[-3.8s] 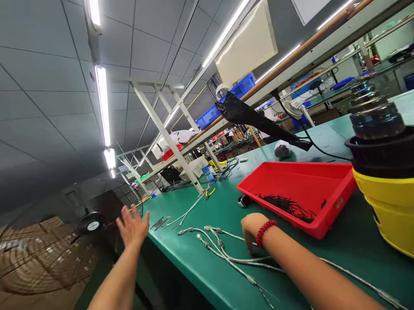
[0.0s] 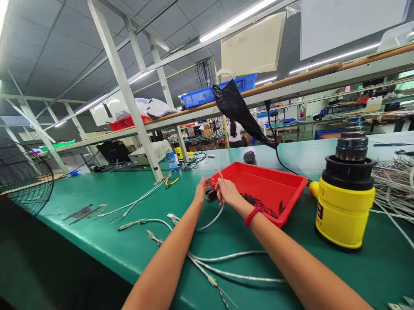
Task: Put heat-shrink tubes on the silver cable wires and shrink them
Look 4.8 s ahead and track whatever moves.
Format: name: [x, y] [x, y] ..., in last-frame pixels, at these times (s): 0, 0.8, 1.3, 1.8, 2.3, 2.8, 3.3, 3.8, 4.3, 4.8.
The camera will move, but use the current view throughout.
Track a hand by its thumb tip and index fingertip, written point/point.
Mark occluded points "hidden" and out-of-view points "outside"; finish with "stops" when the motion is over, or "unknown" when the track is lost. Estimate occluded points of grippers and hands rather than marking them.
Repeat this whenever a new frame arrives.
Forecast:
silver braided cable: [212, 221] [224, 233] [236, 237] [241, 240] stops
black heat-shrink tube: hidden hidden [241, 192] [241, 178] [240, 182] [240, 183] [239, 183] [239, 184] [237, 186] [236, 189]
left hand: [204, 176]/[214, 180] [222, 178]/[223, 190] [232, 185]/[234, 197] [239, 189]/[244, 187] [237, 191]/[242, 188] [237, 191]/[242, 189] [237, 190]/[243, 188] [238, 191]/[243, 189] [241, 193]/[246, 192] [243, 202]/[247, 198]
right hand: [213, 181]/[211, 189] [242, 193]/[245, 191] [242, 190]/[244, 193] [240, 178]/[242, 178] [239, 181]/[241, 180] [239, 182]/[241, 182] [240, 183]/[241, 182] [238, 182]/[239, 183] [236, 189]/[239, 190] [236, 193]/[238, 194]

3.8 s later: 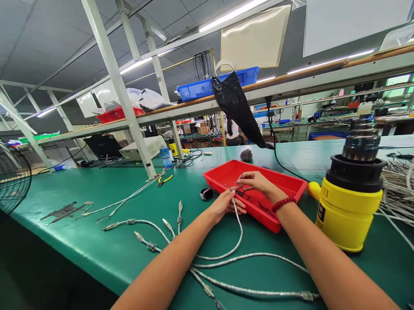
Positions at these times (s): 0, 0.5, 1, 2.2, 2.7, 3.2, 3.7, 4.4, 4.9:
silver braided cable: [239, 244] [241, 243] [240, 245] [238, 248] [238, 248] [237, 248] [238, 247] [233, 250] [232, 248]
left hand: [235, 190]/[241, 188] [239, 193]/[243, 191] [240, 203]/[244, 198] [241, 204]/[243, 203] [240, 200]/[241, 202] [241, 200]/[243, 201] [241, 199]/[243, 202] [242, 197]/[245, 201] [236, 191]/[244, 196]
right hand: [236, 182]/[237, 182] [234, 188]/[236, 190] [234, 193]/[236, 194] [235, 196]/[236, 197] [234, 195]/[237, 197] [234, 193]/[237, 194] [235, 193]/[237, 195] [233, 194]/[235, 195] [237, 192]/[237, 192]

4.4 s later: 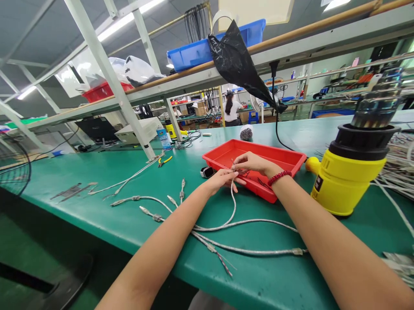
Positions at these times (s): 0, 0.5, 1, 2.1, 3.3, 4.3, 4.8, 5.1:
silver braided cable: [231, 219] [230, 217] [231, 218] [222, 211] [227, 188] [230, 180] [231, 181] [243, 161]
black heat-shrink tube: [233, 164] [234, 161] [234, 161] [230, 140] [210, 135] [199, 148] [198, 148] [246, 78]
left hand: [240, 173]/[243, 177] [234, 168]/[242, 172] [234, 168]/[243, 172] [229, 159]/[235, 162] [206, 146]/[217, 146] [195, 145]/[196, 149] [203, 147]/[201, 146] [206, 151]/[208, 149]
right hand: [231, 170]/[234, 171] [235, 168]/[235, 168] [234, 168]/[235, 169] [226, 139]/[232, 147] [217, 144]/[217, 156] [208, 149]/[218, 164] [208, 151]/[215, 163] [273, 58]/[298, 125]

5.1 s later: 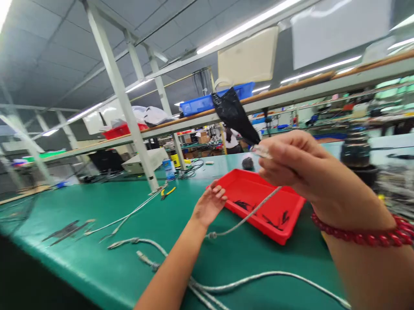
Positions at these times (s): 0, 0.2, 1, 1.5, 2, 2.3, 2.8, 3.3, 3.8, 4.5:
silver braided cable: [254, 212] outside [410, 230] [411, 233] [411, 237] [409, 241] [413, 235] outside outside outside
black heat-shrink tube: [249, 146] hidden [366, 109] [362, 112] [369, 114] [368, 114] [370, 113] [380, 114] [374, 112] [371, 114]
left hand: [214, 185]/[216, 183] [216, 188]/[219, 189] [221, 191]/[230, 192] [223, 193]/[231, 192] [225, 195]/[230, 191] stops

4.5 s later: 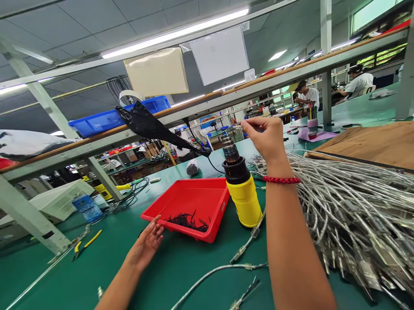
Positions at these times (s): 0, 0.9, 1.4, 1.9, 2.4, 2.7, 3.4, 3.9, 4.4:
silver braided cable: [265, 212] [265, 212] [269, 216] [267, 218] [263, 218] [263, 213] [265, 231] [263, 232] [263, 227]
black heat-shrink tube: [228, 128] [232, 128] [234, 127] [234, 127] [227, 129] [227, 121] [233, 121] [228, 127] [228, 126]
right hand: [242, 123]/[239, 126] [247, 123]/[246, 127] [251, 122]/[249, 125] [247, 123]/[245, 126] [238, 126]/[236, 129] [243, 120]/[238, 131] [244, 115]/[244, 119] [240, 121]/[236, 124] [239, 121]/[235, 123]

